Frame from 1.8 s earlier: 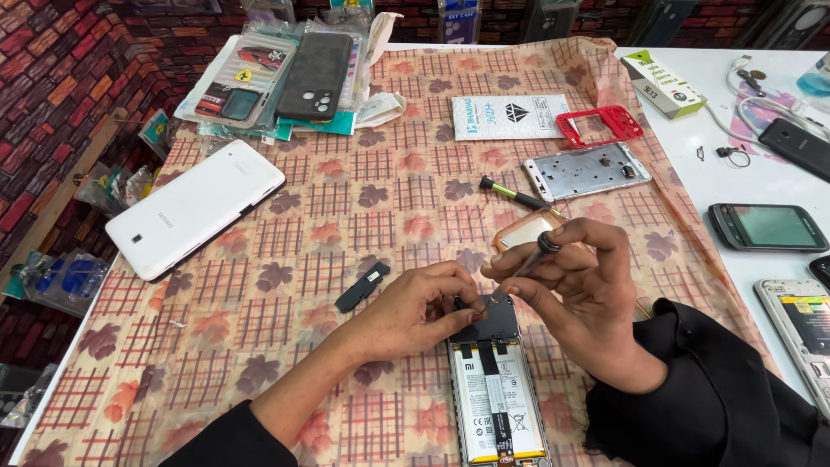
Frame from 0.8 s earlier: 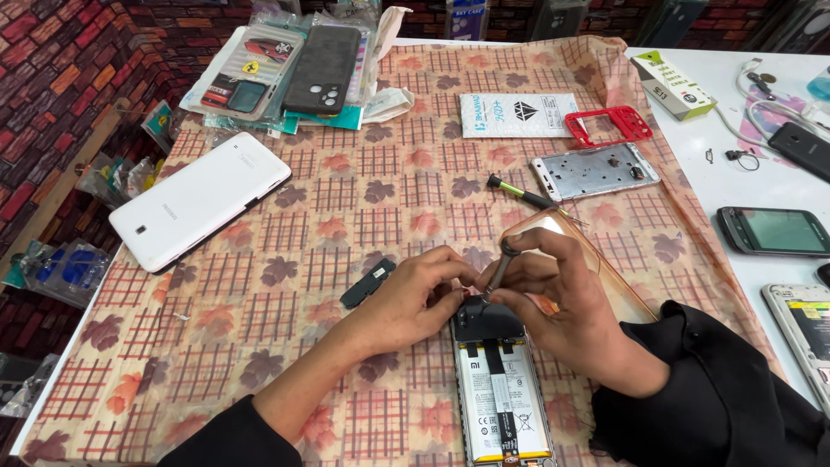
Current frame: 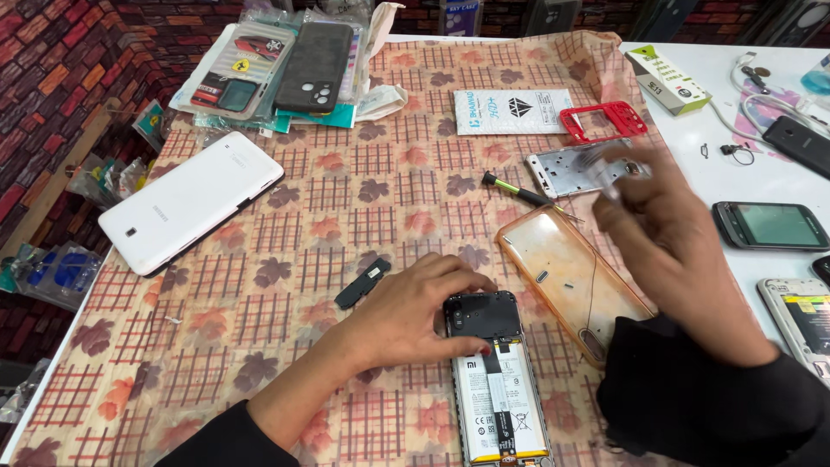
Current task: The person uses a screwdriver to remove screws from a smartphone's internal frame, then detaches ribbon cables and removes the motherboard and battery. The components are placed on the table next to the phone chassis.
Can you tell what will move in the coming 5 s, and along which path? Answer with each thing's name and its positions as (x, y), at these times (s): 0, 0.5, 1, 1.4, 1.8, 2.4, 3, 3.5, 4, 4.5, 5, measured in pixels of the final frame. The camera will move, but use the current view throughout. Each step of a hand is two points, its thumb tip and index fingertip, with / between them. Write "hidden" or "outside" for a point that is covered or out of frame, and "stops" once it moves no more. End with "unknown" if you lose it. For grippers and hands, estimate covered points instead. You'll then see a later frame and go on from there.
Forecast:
silver precision screwdriver with black cap: (604, 178) (552, 256) (555, 255) (536, 260) (489, 307) (502, 294) (504, 275) (488, 288) (508, 284) (494, 287) (507, 276)
left hand: (479, 354)/(480, 292) (478, 344)/(485, 275) (472, 335)/(477, 270) (469, 325)/(462, 270) (445, 277)/(445, 266) (443, 285)/(445, 272) (451, 290)/(451, 277) (449, 295)/(449, 277) (452, 295)/(451, 279) (454, 295)/(451, 279) (463, 326)/(457, 274)
right hand: (594, 211)/(600, 156) (551, 267)/(560, 255) (555, 268)/(559, 251) (532, 277)/(536, 260) (495, 325)/(482, 302) (497, 311)/(478, 282) (502, 297)/(513, 243) (503, 309)/(495, 258) (494, 311)/(520, 255) (503, 319)/(508, 265) (495, 309)/(533, 245)

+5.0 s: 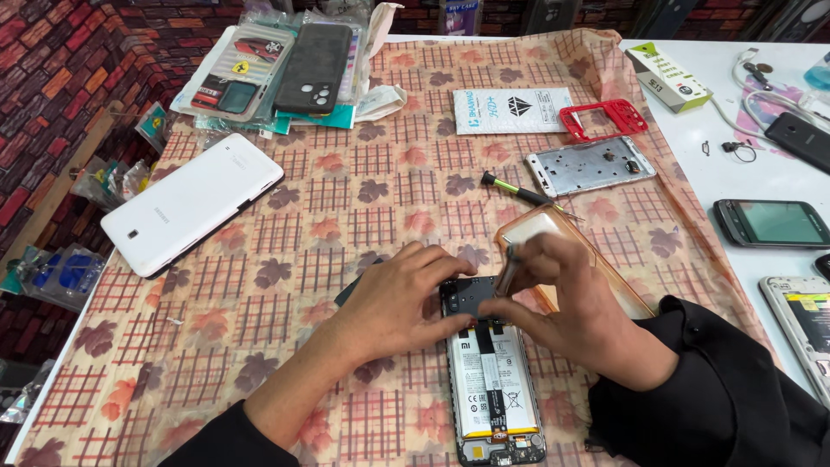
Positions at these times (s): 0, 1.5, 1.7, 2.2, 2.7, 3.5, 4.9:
silver precision screwdriver with black cap: (507, 274) (586, 234) (559, 261) (508, 342) (516, 325) (533, 287) (517, 318)
small black plastic speaker cover: (346, 292) (368, 269) (429, 303) (478, 334) (462, 353) (482, 315) (455, 355)
left hand: (464, 324)/(457, 272) (378, 283)/(359, 269) (428, 322)/(428, 308) (468, 353)/(493, 294) (476, 347)/(484, 287) (472, 326)/(483, 301) (475, 331)/(473, 272)
right hand: (495, 306)/(532, 242) (583, 240)/(592, 216) (553, 275)/(542, 245) (499, 359)/(501, 332) (504, 344)/(490, 319) (513, 308)/(506, 307) (493, 339)/(481, 316)

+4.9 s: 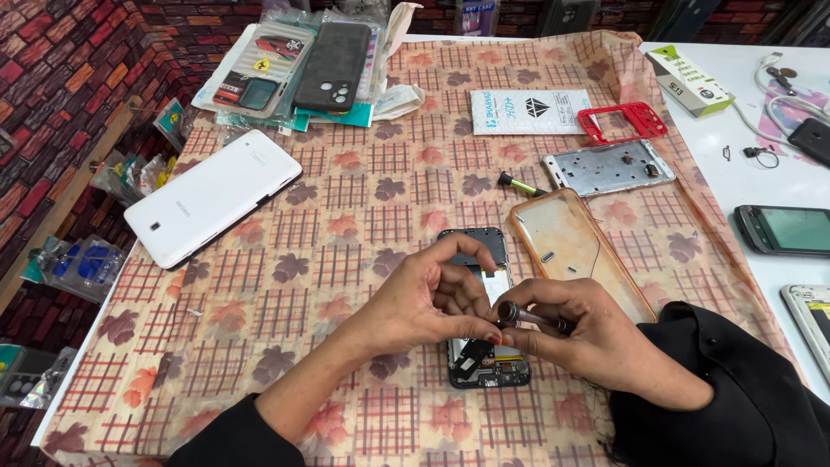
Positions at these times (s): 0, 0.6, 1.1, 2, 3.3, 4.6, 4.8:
silver precision screwdriver with black cap: (534, 320) (524, 330) (528, 330) (529, 330) (514, 350) (506, 359) (502, 362)
small black plastic speaker cover: (472, 355) (487, 356) (501, 358) (492, 373) stops
left hand: (492, 333)/(491, 273) (483, 341)/(475, 329) (480, 364)/(464, 350) (471, 371)/(463, 363) (448, 399)/(460, 361) (445, 392)/(458, 360) (443, 393)/(457, 361)
right hand: (509, 341)/(497, 317) (510, 391)/(493, 333) (512, 388)/(502, 340) (508, 375)/(513, 359) (503, 396)/(496, 349) (501, 402)/(486, 353) (500, 403)/(483, 354)

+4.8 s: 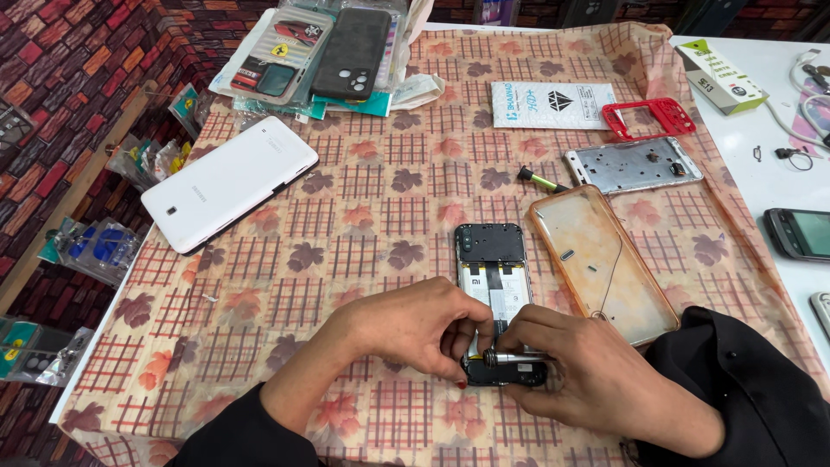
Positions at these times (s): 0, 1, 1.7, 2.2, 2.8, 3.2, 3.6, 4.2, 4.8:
silver precision screwdriver with black cap: (519, 358) (521, 369) (642, 248) (609, 256) (625, 250) (615, 299) (600, 306) (589, 302) (521, 363)
left hand: (457, 387)/(472, 356) (473, 376)/(471, 361) (484, 378)/(500, 371) (490, 383)/(502, 372) (489, 382)/(500, 370) (488, 382)/(499, 368) (489, 383)/(492, 361) (494, 384)/(507, 362) (488, 380)/(486, 358)
right hand: (516, 399)/(499, 349) (511, 398)/(507, 364) (634, 245)/(618, 263) (597, 258)/(595, 266) (610, 255)/(609, 267) (600, 320)/(612, 299) (601, 332)/(606, 310) (600, 327)/(617, 313) (563, 392)/(546, 350)

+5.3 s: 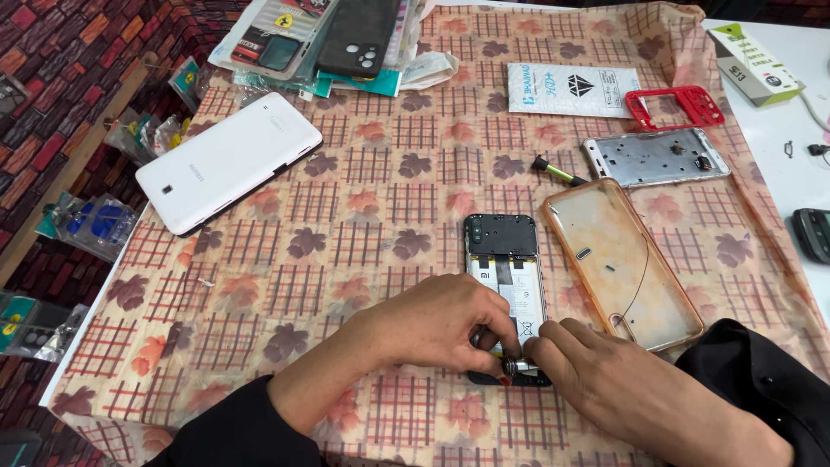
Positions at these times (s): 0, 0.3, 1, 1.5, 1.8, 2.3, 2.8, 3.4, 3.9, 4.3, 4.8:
silver precision screwdriver with black cap: (524, 366) (524, 372) (527, 366) (553, 334) (591, 296) (579, 317) (585, 319) (579, 324) (571, 340) (564, 355) (570, 344)
right hand: (579, 385)/(546, 348) (571, 383)/(551, 353) (585, 390)/(554, 353) (587, 357)/(541, 297) (590, 327)/(624, 245) (576, 345)/(613, 289) (576, 344)/(624, 293) (570, 349)/(614, 297) (561, 373)/(599, 324) (568, 375)/(592, 346) (564, 373)/(602, 326)

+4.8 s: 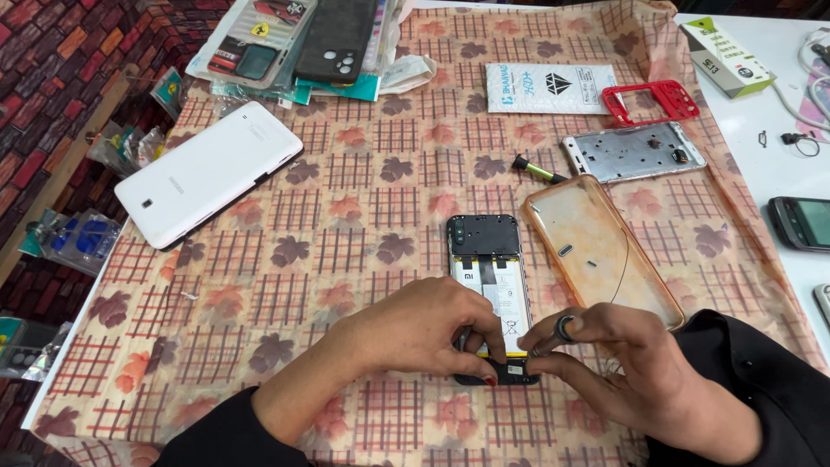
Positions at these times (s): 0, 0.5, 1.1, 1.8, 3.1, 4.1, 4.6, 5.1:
silver precision screwdriver with black cap: (550, 341) (565, 318) (639, 289) (604, 301) (489, 385) (497, 426) (524, 358) (540, 319)
left hand: (486, 382)/(484, 361) (471, 384)/(483, 360) (461, 371)/(468, 362) (457, 373)/(465, 361) (447, 367)/(456, 361) (443, 365)/(456, 360) (494, 398)/(496, 383) (501, 363)/(507, 350)
right hand: (546, 370)/(578, 322) (545, 343)/(608, 286) (634, 315)/(648, 292) (615, 323)/(616, 299) (509, 400)/(488, 380) (511, 424)/(491, 401) (529, 367)/(512, 354) (538, 346)/(527, 337)

